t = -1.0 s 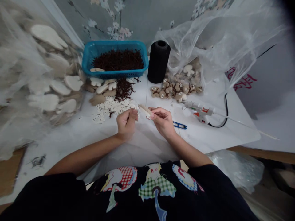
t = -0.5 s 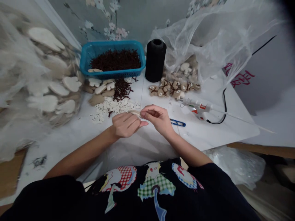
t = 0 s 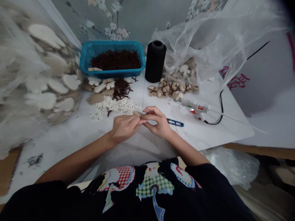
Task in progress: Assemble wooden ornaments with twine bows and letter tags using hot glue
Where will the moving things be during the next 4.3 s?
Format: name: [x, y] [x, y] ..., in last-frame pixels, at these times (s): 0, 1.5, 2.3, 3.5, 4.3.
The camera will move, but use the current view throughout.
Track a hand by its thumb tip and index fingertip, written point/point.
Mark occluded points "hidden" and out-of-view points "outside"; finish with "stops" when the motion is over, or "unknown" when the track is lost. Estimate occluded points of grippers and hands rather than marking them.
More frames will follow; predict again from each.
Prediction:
tan rabbit-shaped ornament: [139, 114] [143, 113] [143, 114] [148, 95] [151, 94]
left hand: [145, 121]/[136, 126] [140, 104]/[139, 101] [137, 100]/[137, 98] [149, 114]/[146, 108] [149, 115]/[146, 109]
right hand: [142, 122]/[140, 121] [143, 116]/[143, 117] [148, 115]/[147, 115] [151, 99]/[155, 100] [154, 98]/[158, 101]

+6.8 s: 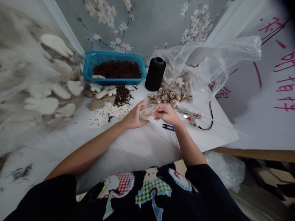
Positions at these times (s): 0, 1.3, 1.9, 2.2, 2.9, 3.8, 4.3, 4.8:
tan rabbit-shaped ornament: [147, 114] [147, 110] [146, 109] [147, 106] [147, 103] [150, 110] [150, 127] [144, 125]
left hand: [151, 122]/[147, 101] [149, 120]/[144, 98] [140, 89]/[146, 85] [133, 74]/[146, 87] [149, 83]/[142, 90] [146, 135]/[146, 127] outside [147, 167]/[152, 163]
right hand: [152, 115]/[155, 115] [146, 109]/[149, 115] [147, 108]/[150, 112] [148, 104]/[150, 110] [144, 104]/[147, 109] [151, 108]/[154, 114] [151, 126]/[154, 129] [145, 125]/[150, 127]

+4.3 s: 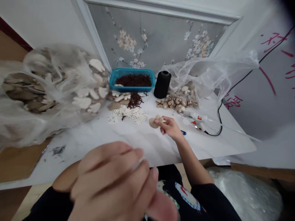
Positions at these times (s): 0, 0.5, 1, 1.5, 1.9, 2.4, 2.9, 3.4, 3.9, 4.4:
tan rabbit-shaped ornament: [155, 122] [149, 121] [144, 121] [143, 122] [141, 122] [142, 123] [144, 128] [151, 138] [143, 128] [147, 131]
left hand: [145, 182]/[155, 174] [148, 147]/[151, 143] [143, 131]/[137, 124] [144, 131]/[137, 120] [143, 131]/[134, 117] [143, 132]/[132, 111] [145, 136]/[139, 114] [144, 142]/[149, 134] [144, 138]/[134, 119] [145, 150]/[142, 134]
right hand: [155, 121]/[159, 125] [150, 119]/[155, 124] [146, 120]/[149, 124] [145, 121]/[148, 126] [145, 125]/[146, 129] [149, 126]/[148, 127] [149, 126]/[147, 128] [151, 133]/[151, 136] [150, 131]/[147, 122] [152, 133]/[148, 131]

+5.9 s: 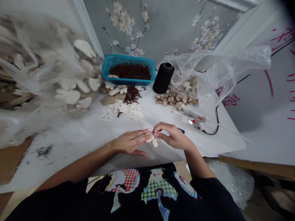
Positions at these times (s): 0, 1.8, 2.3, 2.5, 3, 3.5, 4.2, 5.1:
tan rabbit-shaped ornament: [152, 138] [151, 116] stops
white hot glue gun: [196, 118] hidden [174, 121] [174, 122] [174, 122] [175, 122] [176, 123] [177, 124]
left hand: [146, 155]/[151, 140] [139, 125]/[148, 120] [140, 125]/[149, 121] [141, 125]/[149, 121] [142, 126]/[149, 122] [142, 125]/[149, 121] [141, 124]/[149, 120] [139, 123]/[149, 121]

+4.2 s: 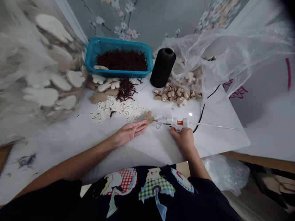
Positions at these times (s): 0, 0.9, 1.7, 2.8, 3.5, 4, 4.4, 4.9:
tan rabbit-shaped ornament: [148, 117] [150, 118] [137, 111] [101, 111] [119, 121] [121, 124] stops
white hot glue gun: [177, 123] [178, 124] [196, 116] [194, 121] stops
left hand: [136, 128]/[146, 121] [135, 127]/[146, 122] [117, 124]/[131, 117] [81, 123]/[98, 116] [103, 132]/[117, 125] [108, 139]/[120, 128] stops
right hand: [172, 128]/[177, 136] [173, 129]/[178, 135] [189, 119]/[198, 120] [126, 128]/[126, 130] [135, 133]/[135, 134] [128, 126]/[128, 126] [127, 126]/[127, 125] [129, 133]/[127, 134]

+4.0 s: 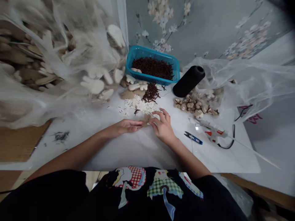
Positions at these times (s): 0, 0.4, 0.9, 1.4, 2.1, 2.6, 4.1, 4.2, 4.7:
tan rabbit-shaped ornament: [147, 120] [147, 120] [146, 121] [146, 127] [148, 141] [163, 145] [157, 138] stops
small white letter tag: [148, 123] [148, 123] [147, 124] [146, 131] [148, 145] [163, 148] [158, 140] stops
brown twine bow: hidden hidden hidden [151, 103] [162, 105] [167, 123] [157, 134] stops
left hand: [135, 129]/[143, 123] [135, 130]/[143, 123] [136, 128]/[143, 122] [132, 131]/[142, 128] [128, 135]/[141, 139] [149, 140]/[156, 141] [148, 130]/[153, 135] stops
right hand: [151, 122]/[150, 122] [150, 122]/[150, 122] [151, 129]/[147, 130] [153, 105]/[152, 105] [164, 107]/[161, 108] [173, 121]/[172, 120] [160, 135]/[158, 135] [160, 135]/[158, 136] [160, 135]/[159, 137]

